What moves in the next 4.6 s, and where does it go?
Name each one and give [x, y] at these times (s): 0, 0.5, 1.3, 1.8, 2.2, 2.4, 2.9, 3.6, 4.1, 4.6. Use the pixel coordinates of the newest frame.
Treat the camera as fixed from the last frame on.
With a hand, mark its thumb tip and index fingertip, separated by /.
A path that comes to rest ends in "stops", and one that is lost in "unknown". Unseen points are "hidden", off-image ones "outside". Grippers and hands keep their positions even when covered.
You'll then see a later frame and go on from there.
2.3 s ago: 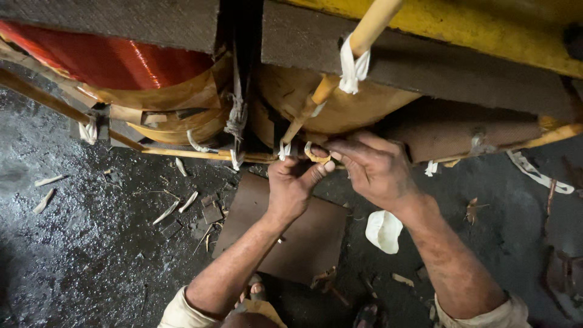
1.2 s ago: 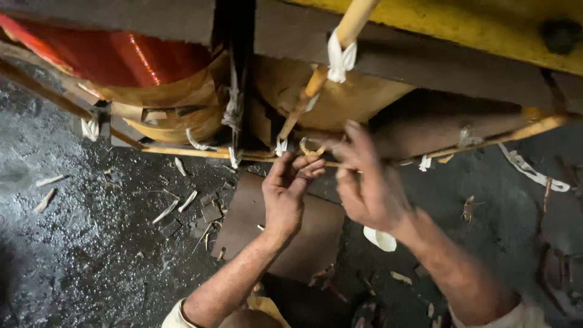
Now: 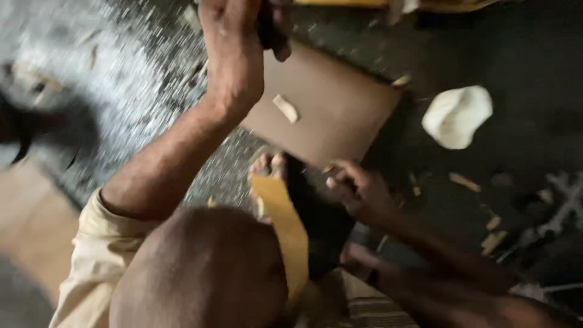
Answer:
long tan paper strip: [288, 232] [287, 209] [272, 187] [254, 204] [222, 244] [205, 239] stops
short tan paper strip: hidden hidden hidden hidden [390, 122] [340, 145] [291, 116] [271, 135] [199, 136] [265, 184]
left hand: outside/[278, 14] [278, 101]/[275, 115] [252, 203]/[244, 208] [232, 223]/[218, 227] [242, 204]/[235, 200] [265, 149]/[267, 97] [227, 101]/[240, 104] [183, 126]/[189, 120] [147, 128]/[128, 110] [132, 206]/[143, 193]
right hand: [329, 184]/[329, 160] [292, 179]/[277, 144] [335, 104]/[346, 70] [352, 137]/[381, 99] [442, 100]/[485, 67] [400, 103]/[446, 59] [374, 123]/[371, 119] [368, 152]/[358, 143] [261, 150]/[269, 149] [331, 190]/[336, 190]

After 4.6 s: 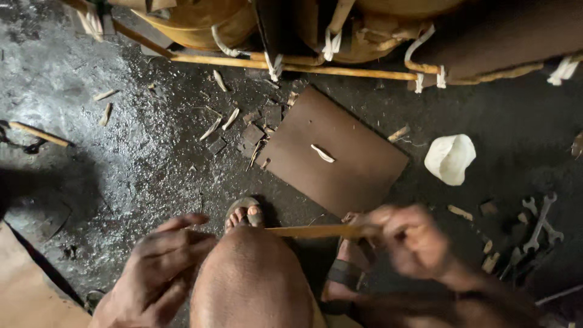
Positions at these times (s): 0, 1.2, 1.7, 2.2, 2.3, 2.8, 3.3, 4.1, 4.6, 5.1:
short tan paper strip: [314, 231] [386, 199] [340, 183] [321, 155] [315, 158] [305, 139] [329, 164] [324, 176] [337, 169] [426, 43]
left hand: [190, 267]/[198, 252] [310, 175]/[322, 155] [343, 184]/[349, 178] [325, 150]/[326, 139] [321, 144]/[326, 131] [304, 124]/[315, 117] [328, 152]/[343, 141] [326, 163]/[338, 147] [337, 155]/[348, 126] [361, 61]/[322, 9]
right hand: [379, 232]/[386, 232] [428, 212]/[449, 177] [443, 192]/[463, 176] [433, 165]/[444, 155] [433, 164]/[443, 154] [430, 161]/[444, 154] [360, 162]/[342, 144] [367, 144]/[341, 132] [379, 131]/[366, 98] [440, 46]/[442, 26]

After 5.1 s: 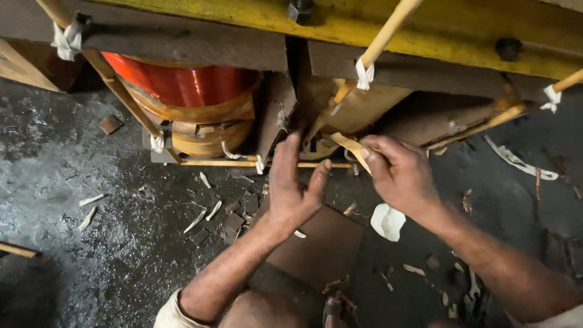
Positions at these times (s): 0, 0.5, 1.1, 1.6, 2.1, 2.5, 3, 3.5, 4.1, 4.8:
short tan paper strip: [355, 150] [338, 149] [337, 140] [351, 114] [367, 122] [370, 118] [315, 125] [240, 122] [262, 151] [334, 110]
left hand: [324, 161]/[299, 136] [320, 160]/[297, 156] [307, 134]/[305, 137] [314, 112]/[315, 105] [313, 116]/[306, 101] [324, 104]/[315, 100] [326, 128]/[317, 105] [306, 109]/[308, 104] [294, 136]/[293, 122] [335, 117]/[317, 81]
right hand: [363, 151]/[361, 142] [339, 141]/[334, 136] [329, 141]/[332, 126] [354, 115]/[354, 108] [360, 132]/[362, 121] [372, 129]/[376, 118] [303, 176]/[309, 171] [323, 119]/[356, 99] [315, 101]/[352, 97] [357, 127]/[367, 107]

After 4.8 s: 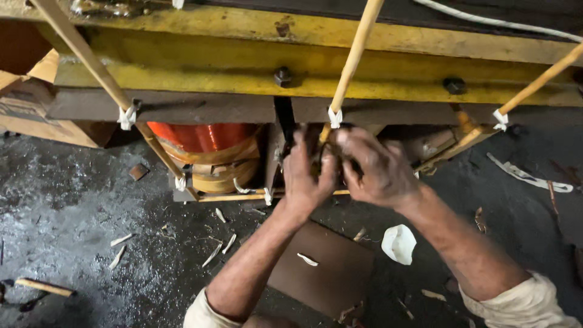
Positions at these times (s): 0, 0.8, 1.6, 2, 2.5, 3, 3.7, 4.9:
short tan paper strip: [325, 146] [340, 151] [280, 178] [271, 150] [280, 164] [308, 133] [356, 147] [281, 121]
left hand: [328, 151]/[309, 124] [330, 160]/[318, 127] [312, 151]/[314, 144] [302, 144]/[305, 135] [322, 160]/[317, 141] [326, 149]/[327, 128] [328, 142]/[323, 124] [307, 134]/[313, 132]
right hand: [347, 158]/[347, 142] [342, 159]/[335, 129] [318, 208]/[326, 157] [318, 145]/[355, 113] [319, 142]/[360, 98] [335, 144]/[330, 135] [361, 156]/[381, 99] [317, 134]/[359, 98]

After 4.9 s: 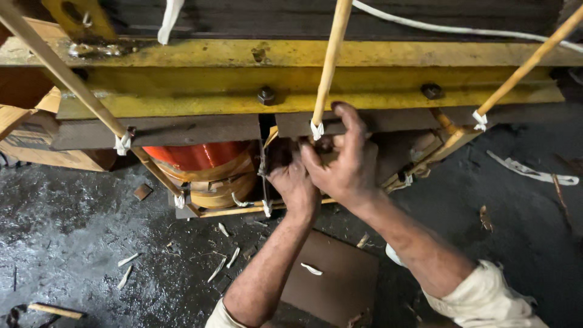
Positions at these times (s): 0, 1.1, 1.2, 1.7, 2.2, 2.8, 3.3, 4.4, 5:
short tan paper strip: [271, 136] [335, 153] [336, 155] [295, 171] [280, 145] [302, 147] [318, 149] [296, 151] hidden
left hand: [299, 145]/[304, 144] [317, 158]/[318, 140] [319, 158]/[318, 140] [305, 165]/[308, 150] [296, 148]/[302, 146] [311, 183]/[286, 145] [319, 158]/[312, 143] [302, 161]/[303, 163] [285, 183]/[275, 166]
right hand: [306, 145]/[341, 109] [335, 165]/[350, 126] [342, 166]/[368, 115] [295, 189]/[314, 144] [307, 147]/[342, 111] [305, 147]/[348, 100] [330, 171]/[350, 115] [309, 168]/[332, 138] [293, 149]/[325, 118]

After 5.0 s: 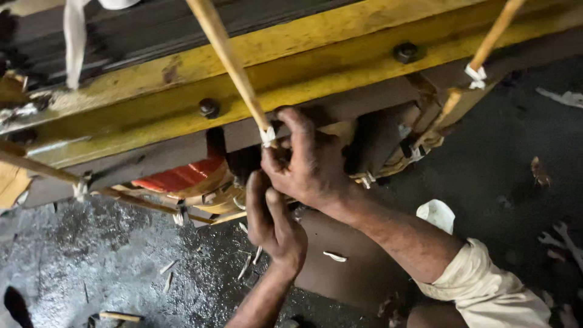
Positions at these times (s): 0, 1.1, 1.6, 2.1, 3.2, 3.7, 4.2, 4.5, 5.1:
left hand: [267, 185]/[259, 167] [271, 161]/[256, 146] [262, 163]/[254, 145] [265, 163]/[261, 145] [288, 160]/[263, 140] [267, 150]/[271, 139] [263, 155]/[271, 156] [252, 228]/[259, 206] [241, 245]/[250, 247]
right hand: [266, 148]/[287, 110] [421, 238]/[442, 225] [426, 235]/[427, 226] [398, 232]/[412, 212] [323, 193]/[313, 151] [328, 206]/[323, 187] [344, 252]/[337, 230] [321, 307]/[310, 294] outside

